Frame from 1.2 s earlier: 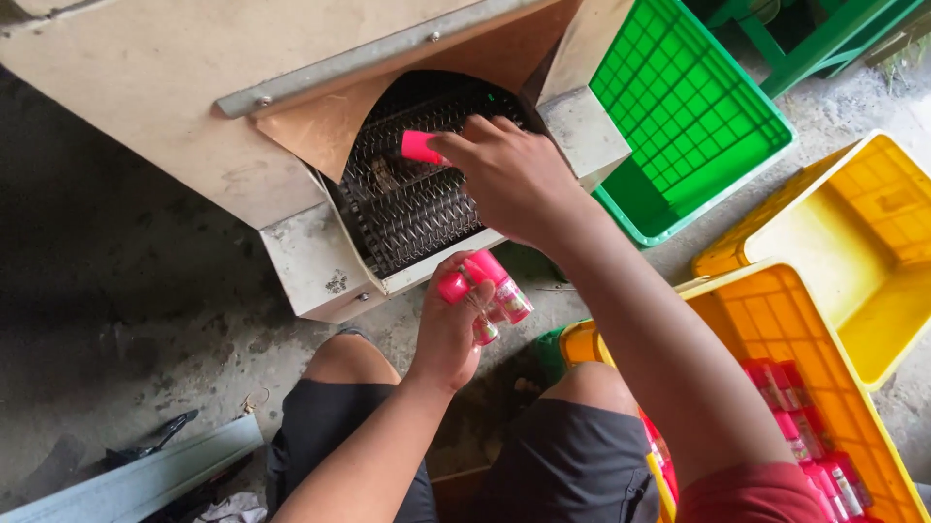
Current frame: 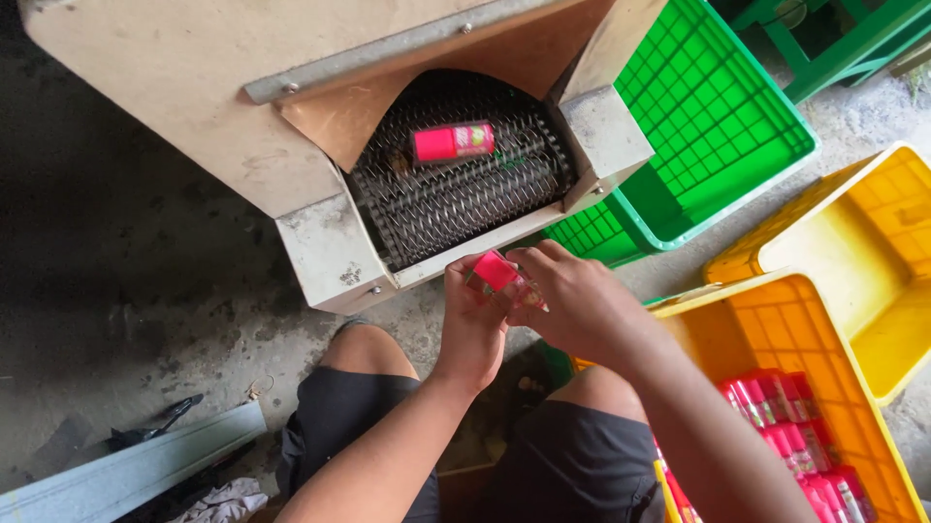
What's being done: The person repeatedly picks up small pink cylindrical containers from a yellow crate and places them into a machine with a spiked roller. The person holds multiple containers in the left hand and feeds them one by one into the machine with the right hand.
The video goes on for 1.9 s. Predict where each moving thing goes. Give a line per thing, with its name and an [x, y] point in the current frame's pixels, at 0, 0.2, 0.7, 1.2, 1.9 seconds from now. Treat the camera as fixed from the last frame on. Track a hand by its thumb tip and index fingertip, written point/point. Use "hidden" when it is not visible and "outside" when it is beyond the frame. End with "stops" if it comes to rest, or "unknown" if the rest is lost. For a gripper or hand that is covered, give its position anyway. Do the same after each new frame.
small pink cylindrical container: [506, 279] [504, 279] [520, 253] [460, 165] hidden
left hand: [520, 282]/[487, 259] [521, 283]/[486, 260] [514, 280]/[475, 249] [551, 294]/[542, 278] outside
right hand: [510, 317]/[511, 259] [513, 313]/[509, 266] [534, 277]/[530, 250] [513, 208]/[492, 154] outside/[824, 511]

